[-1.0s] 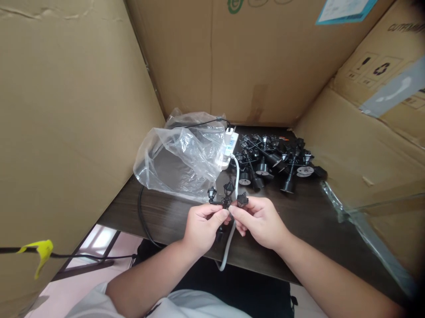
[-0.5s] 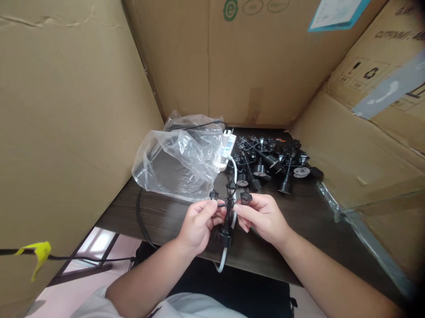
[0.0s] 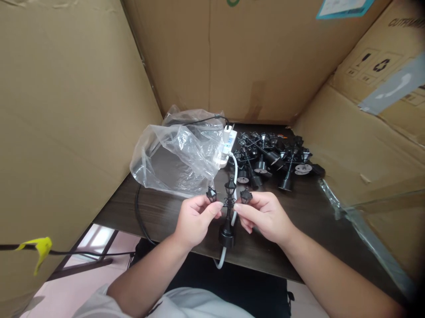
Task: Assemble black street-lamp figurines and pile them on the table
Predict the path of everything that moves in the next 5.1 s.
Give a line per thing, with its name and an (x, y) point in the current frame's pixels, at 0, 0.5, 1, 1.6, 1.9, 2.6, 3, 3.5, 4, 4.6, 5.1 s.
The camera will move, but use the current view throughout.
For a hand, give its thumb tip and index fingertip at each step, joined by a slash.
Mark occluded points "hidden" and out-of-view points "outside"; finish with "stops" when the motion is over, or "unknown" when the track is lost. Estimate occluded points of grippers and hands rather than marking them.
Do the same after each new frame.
black three-lantern street-lamp figurine: (228, 210) (229, 208) (234, 214) (218, 200) (214, 190) (291, 149) (269, 154) stops
black three-lantern street-lamp figurine: hidden hidden hidden hidden hidden hidden hidden hidden hidden (181, 154) (168, 176)
left hand: (221, 202)/(218, 214) (221, 203)/(223, 214) (222, 216)/(230, 221) (211, 202)/(211, 202) (204, 194)/(203, 192) (201, 191)/(199, 179) (173, 171)/(178, 171) (194, 145)/(194, 137) (195, 143)/(196, 136) (175, 159)/(189, 154) (170, 174)/(168, 168)
right hand: (233, 205)/(240, 216) (233, 206)/(237, 217) (234, 216)/(235, 227) (223, 221)/(229, 198) (226, 213)/(222, 200) (285, 154)/(288, 151) (295, 153)/(300, 148) (300, 154)/(301, 149) (297, 155)/(298, 150) (295, 156)/(294, 151) (281, 164)/(279, 159)

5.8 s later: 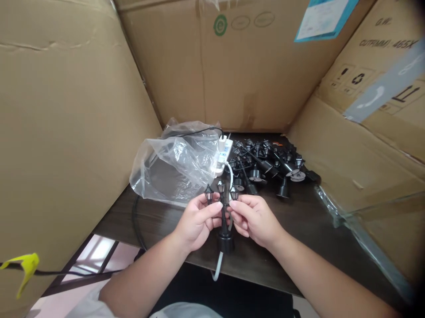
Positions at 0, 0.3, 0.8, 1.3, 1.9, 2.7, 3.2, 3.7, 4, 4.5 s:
black three-lantern street-lamp figurine: (224, 213) (218, 214) (219, 213) (223, 202) (223, 205) (222, 204) (223, 207) (214, 201) (205, 200) (275, 151)
left hand: (223, 205)/(222, 200) (222, 206)/(221, 213) (221, 205)/(221, 214) (218, 211)/(223, 202) (223, 209)/(227, 218) (222, 208)/(223, 225) (224, 212)/(224, 229) (218, 207)/(220, 208) (208, 202)/(207, 198) (210, 201)/(209, 189)
right hand: (229, 200)/(239, 217) (225, 211)/(229, 219) (226, 212)/(232, 220) (224, 214)/(229, 218) (227, 210)/(228, 220) (222, 208)/(231, 221) (221, 212)/(229, 224) (220, 215)/(221, 213) (215, 235)/(212, 200) (273, 165)/(279, 157)

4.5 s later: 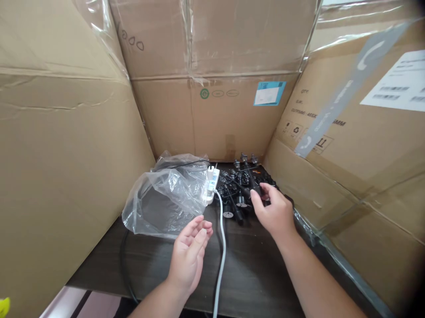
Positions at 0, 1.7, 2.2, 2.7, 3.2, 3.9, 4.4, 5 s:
black three-lantern street-lamp figurine: hidden hidden (168, 194) (157, 223) (216, 239) (213, 241) stops
right hand: (253, 192)/(257, 185) (256, 194)/(259, 188) (256, 194)/(258, 189) (250, 201)/(251, 192) (218, 232)/(220, 242) (217, 233)/(220, 240) (217, 233)/(217, 242) (216, 231)/(221, 242)

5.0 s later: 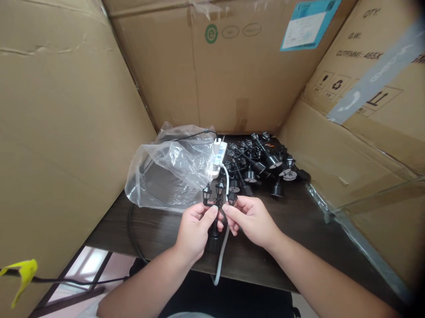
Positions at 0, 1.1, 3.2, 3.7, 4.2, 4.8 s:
black three-lantern street-lamp figurine: (217, 212) (204, 198) hidden hidden hidden hidden
left hand: (219, 206)/(220, 214) (205, 192)/(205, 192) unknown
right hand: (221, 206)/(227, 216) (219, 226)/(209, 203) (249, 182)/(251, 172) (250, 182)/(250, 174) (251, 184)/(250, 175) (244, 193)/(242, 185)

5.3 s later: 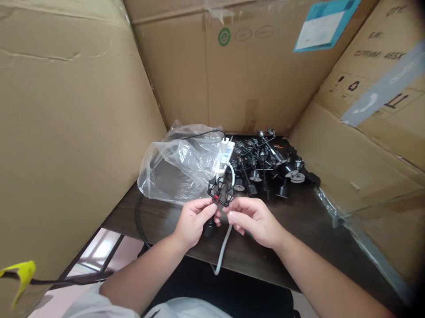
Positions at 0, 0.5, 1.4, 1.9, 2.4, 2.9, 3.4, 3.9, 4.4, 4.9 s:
black three-lantern street-lamp figurine: (216, 201) (219, 202) (216, 205) (216, 208) (215, 207) (215, 207) (217, 208) (217, 209) (220, 212) (221, 212)
left hand: (217, 206)/(222, 211) (222, 214)/(216, 208) (217, 209)/(220, 217) (216, 206)/(216, 226) (214, 205)/(215, 224) (214, 205)/(214, 227) (217, 209)/(216, 230) (217, 210)/(217, 232) (211, 208)/(219, 206) (211, 208)/(216, 208)
right hand: (226, 215)/(227, 217) (220, 211)/(223, 218) (221, 208)/(229, 220) (224, 214)/(220, 226) (221, 211)/(220, 225) (219, 209)/(230, 225) (219, 210)/(230, 226) (219, 212)/(230, 228) (223, 211)/(232, 224) (216, 217)/(219, 215)

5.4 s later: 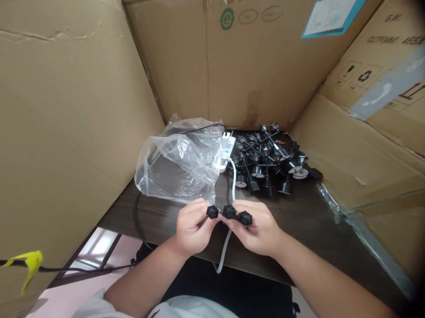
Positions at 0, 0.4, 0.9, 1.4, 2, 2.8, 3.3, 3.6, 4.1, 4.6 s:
black three-lantern street-lamp figurine: (228, 216) (227, 221) (226, 219) (225, 215) (224, 214) (226, 215) (228, 213) (230, 221) (218, 207) (225, 214)
left hand: (219, 214)/(225, 222) (218, 221)/(224, 226) (217, 213)/(220, 221) (216, 210)/(218, 222) (215, 210)/(218, 223) (218, 210)/(221, 225) (222, 211)/(224, 223) (220, 218)/(225, 227) (211, 210)/(215, 211) (217, 216)/(223, 220)
right hand: (228, 217)/(228, 226) (221, 223)/(229, 230) (221, 219)/(229, 228) (223, 220)/(226, 228) (220, 218)/(227, 227) (219, 219)/(225, 227) (222, 218)/(228, 228) (230, 223)/(224, 230) (223, 219)/(223, 217) (223, 214)/(223, 221)

